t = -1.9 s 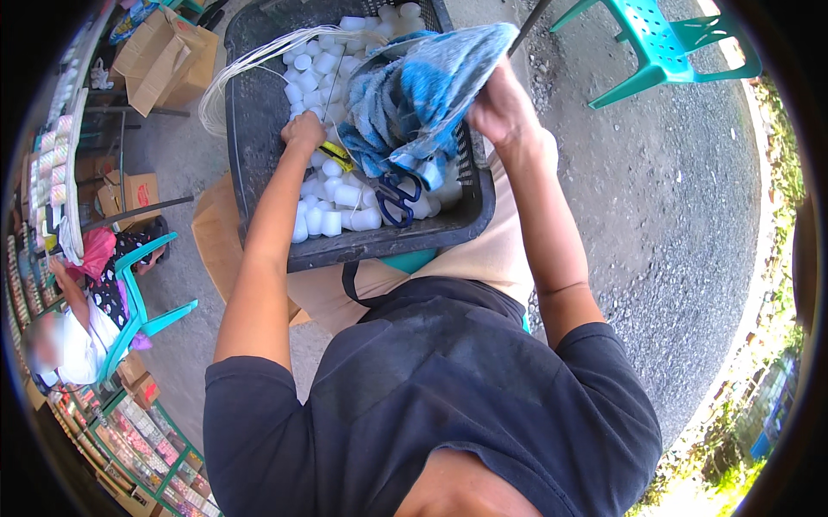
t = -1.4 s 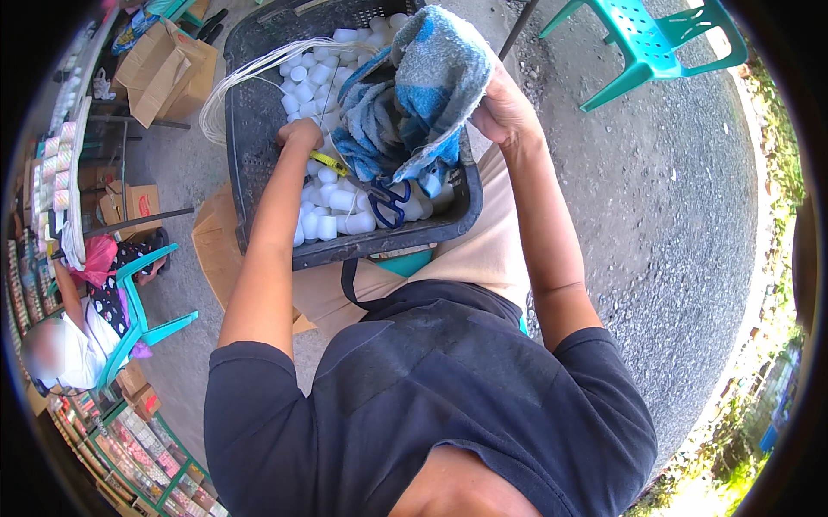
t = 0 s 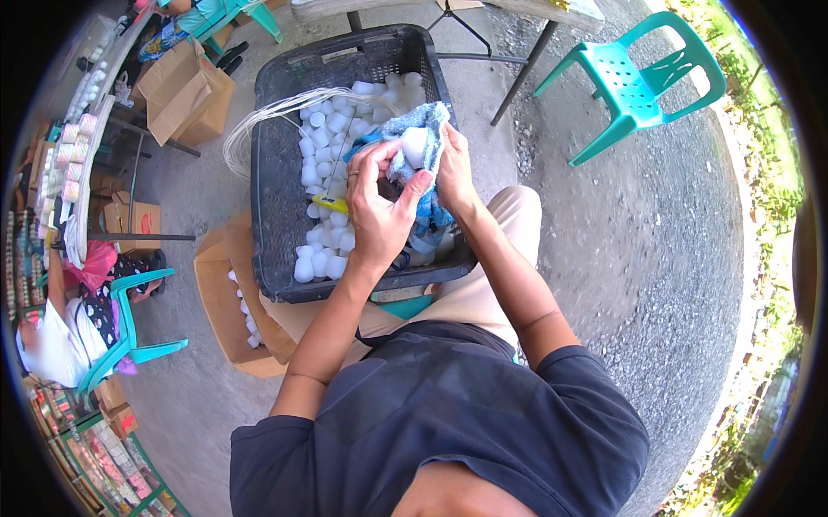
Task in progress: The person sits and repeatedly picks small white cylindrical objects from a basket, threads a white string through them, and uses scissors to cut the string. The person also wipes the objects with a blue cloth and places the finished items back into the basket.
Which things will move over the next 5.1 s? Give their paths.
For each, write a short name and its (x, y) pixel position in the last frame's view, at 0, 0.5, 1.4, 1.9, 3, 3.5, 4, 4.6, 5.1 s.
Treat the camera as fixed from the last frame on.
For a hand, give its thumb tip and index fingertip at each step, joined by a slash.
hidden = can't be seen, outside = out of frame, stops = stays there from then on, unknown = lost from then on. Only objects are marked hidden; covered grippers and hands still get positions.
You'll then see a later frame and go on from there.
blue patterned cloth: (417, 168) (413, 182) (389, 185) (389, 172) stops
small white cylinder: (415, 145) (392, 150) (309, 179) (268, 196) (350, 230) (324, 200) (317, 204) (304, 205) (301, 211)
single white string: hidden hidden hidden hidden (343, 177) (362, 200) (355, 204) (338, 206) (328, 212)
left hand: (427, 172)/(397, 145) (402, 163)/(382, 134) (345, 136)/(370, 137) (257, 169)/(279, 184) (342, 190)/(355, 185) (307, 200)/(318, 180) (318, 208)/(306, 185) (302, 209)/(290, 185) (304, 217)/(287, 190)
right hand: (434, 118)/(410, 126) (410, 125)/(412, 126) (371, 158)/(370, 129) (391, 161)/(370, 153) (363, 168)/(361, 165) (360, 204)/(359, 189) (349, 214)/(357, 193) (355, 210)/(357, 202) (349, 216)/(345, 211)

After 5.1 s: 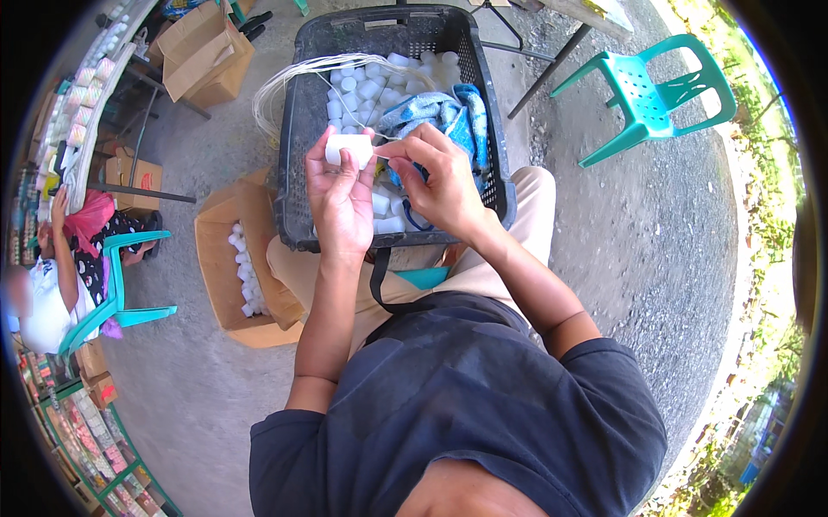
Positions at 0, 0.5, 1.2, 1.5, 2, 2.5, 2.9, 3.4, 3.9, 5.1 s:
small white cylinder: (349, 150) (383, 166) (376, 169) (374, 174) (362, 165) (373, 172) (352, 159) (357, 159) (373, 173) (304, 141)
blue-handled scissors: (414, 212) (414, 212) (414, 212) (414, 212) (414, 212) (414, 212) (414, 212) (414, 212) (414, 212) (432, 189)
single white string: (378, 154) (383, 140) (382, 129) (380, 138) (371, 138) (377, 140) (381, 138) (381, 138) (373, 138) (338, 145)
left hand: (353, 154)/(336, 129) (403, 180)/(368, 136) (381, 138)/(386, 138) (381, 143)/(381, 145) (370, 143)/(364, 140) (374, 139)/(367, 138) (378, 141)/(369, 135) (378, 137)/(374, 138) (355, 136)/(366, 130) (292, 148)/(307, 121)
right hand: (399, 161)/(397, 155) (409, 144)/(398, 140) (405, 141)/(403, 134) (398, 143)/(395, 135) (380, 140)/(380, 133) (382, 144)/(379, 140) (387, 140)/(380, 142) (384, 144)/(381, 141) (384, 147)/(390, 148) (432, 196)/(417, 165)

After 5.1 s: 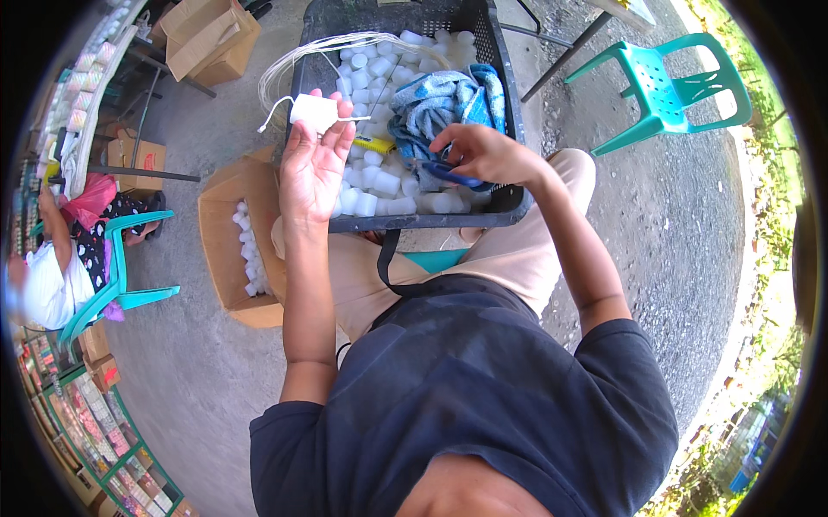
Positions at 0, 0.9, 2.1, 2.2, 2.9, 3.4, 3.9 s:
small white cylinder: (313, 114) (346, 111) (391, 131) (388, 125) (330, 108) (309, 109) (225, 223)
blue-handled scissors: (446, 168) (458, 107) (488, 70) (520, 63) (470, 74) (387, 143) (414, 193)
single white string: (349, 119) (406, 133) (407, 149) (405, 144) (381, 111) (368, 86) hidden
left hand: (300, 121)/(317, 94) (347, 117)/(347, 87) (402, 139)/(389, 106) (402, 142)/(390, 108) (328, 115)/(336, 92) (300, 115)/(305, 93) (231, 214)/(226, 219)
right hand: (446, 175)/(431, 142) (444, 132)/(437, 96) (456, 110)/(456, 47) (455, 109)/(457, 48) (435, 109)/(428, 70) (378, 154)/(373, 157) (421, 184)/(421, 177)

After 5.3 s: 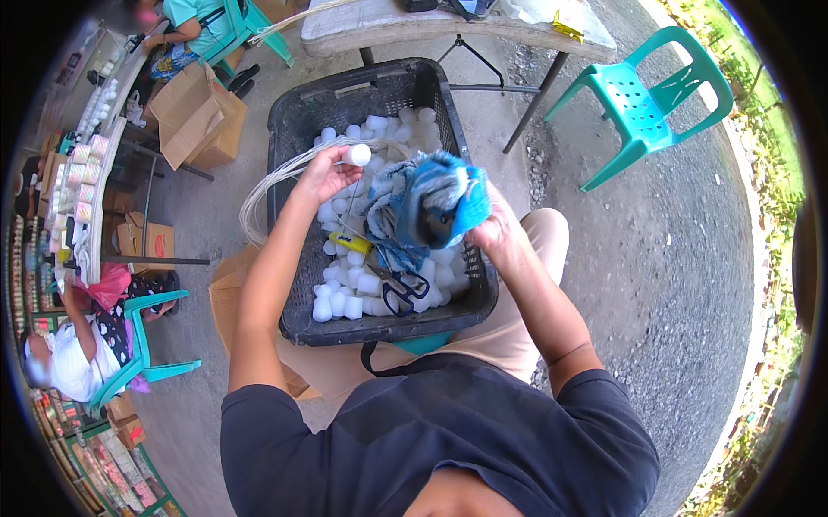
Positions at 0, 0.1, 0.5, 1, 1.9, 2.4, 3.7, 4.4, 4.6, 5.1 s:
blue patterned cloth: (427, 207) (442, 187) (405, 231) (434, 246) (442, 243) (419, 253) (393, 260) (401, 267) stops
small white cylinder: (357, 155) (347, 152) (361, 173) (389, 212) (359, 237) (339, 194) (320, 203) (310, 241) (317, 243) (315, 285)
left hand: (349, 148)/(360, 151) (339, 146)/(358, 150) (371, 201)/(376, 193) (382, 214)/(387, 203) (359, 225)/(376, 242) (330, 208)/(332, 191) (323, 196)/(323, 184) (280, 236)/(315, 229) (287, 237)/(315, 233) (310, 268)/(316, 244)
right hand: (451, 164)/(435, 157) (448, 154)/(427, 140) (390, 211)/(389, 193) (416, 192)/(413, 179) (422, 217)/(415, 199) (412, 208)/(392, 191) (416, 193)/(406, 182) (398, 259)/(388, 258) (400, 255)/(393, 254) (372, 253)/(375, 247)

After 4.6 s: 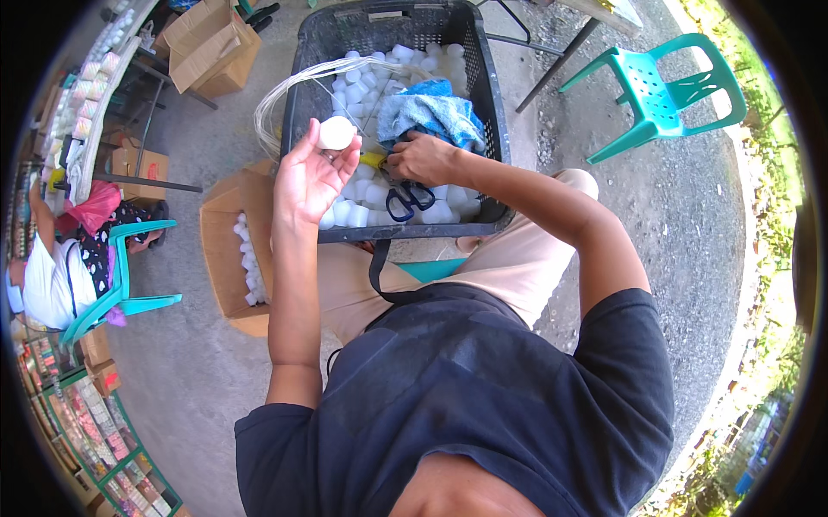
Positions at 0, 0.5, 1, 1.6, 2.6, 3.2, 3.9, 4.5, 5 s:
small white cylinder: (336, 133) (331, 166) (389, 159) (256, 63) (241, 107) (252, 119) (328, 121) (346, 118) (347, 121)
bundle of white strings: (296, 79) (296, 79) (322, 130) (281, 62) (270, 96) (281, 92) (292, 73) stops
single white string: hidden (363, 129) (445, 143) (495, 137) (436, 151) (319, 111) (378, 105) (386, 129) (387, 131)
left hand: (307, 122)/(336, 125) (331, 145)/(339, 126) (415, 136)/(406, 136) (282, 59)/(274, 62) (269, 107)/(266, 104) (279, 103)/(281, 92) (350, 91)/(354, 93) (320, 104)/(341, 92) (330, 109)/(341, 92)
right hand: (412, 172)/(403, 171) (402, 132)/(407, 126) (482, 149)/(488, 150) (595, 132)/(587, 134) (487, 95)/(482, 96) (341, 106)/(346, 106) (398, 115)/(399, 113) (408, 133)/(416, 135) (408, 142)/(418, 138)

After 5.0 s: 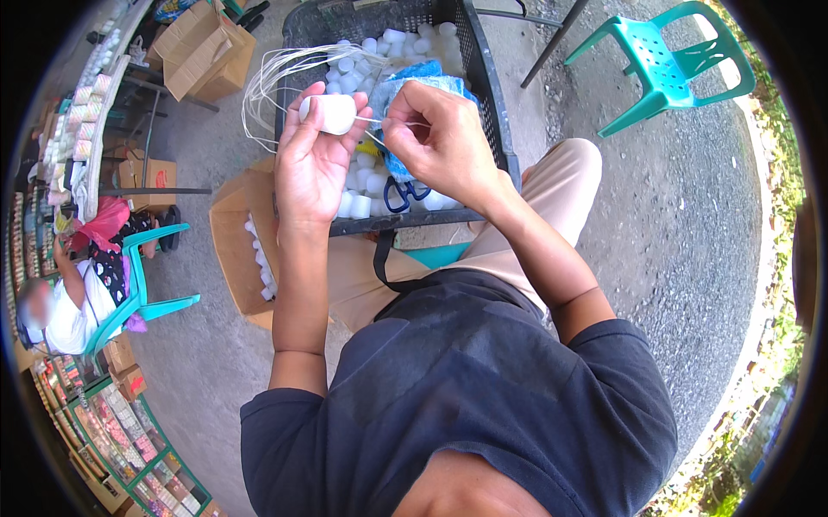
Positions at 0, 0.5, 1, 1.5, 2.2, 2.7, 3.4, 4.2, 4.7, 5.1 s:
small white cylinder: (330, 114) (354, 122) (369, 153) (374, 164) (368, 156) (369, 151) (388, 157) (304, 135) (317, 150) (350, 143)
blue-handled scissors: (404, 191) (404, 191) (404, 191) (404, 191) (404, 191) (404, 191) (404, 191) (401, 190) (421, 137) (401, 83)
single white string: (370, 120) (372, 159) (373, 114) (377, 130) (379, 122) (382, 120) (374, 118) (327, 179) hidden hidden
left hand: (309, 104)/(321, 85) (364, 125)/(338, 102) (376, 157)/(368, 130) (368, 125)/(377, 125) (375, 126)/(369, 123) (382, 126)/(374, 122) (366, 127)/(389, 109) (311, 142)/(312, 119) (324, 154)/(323, 133) (355, 149)/(356, 128)
right hand: (393, 129)/(403, 124) (386, 139)/(385, 121) (400, 105)/(395, 97) (399, 134)/(395, 128) (387, 131)/(391, 124) (387, 127)/(392, 122) (383, 129)/(393, 126) (396, 174)/(394, 161) (417, 153)/(399, 111) (381, 117)/(386, 51)

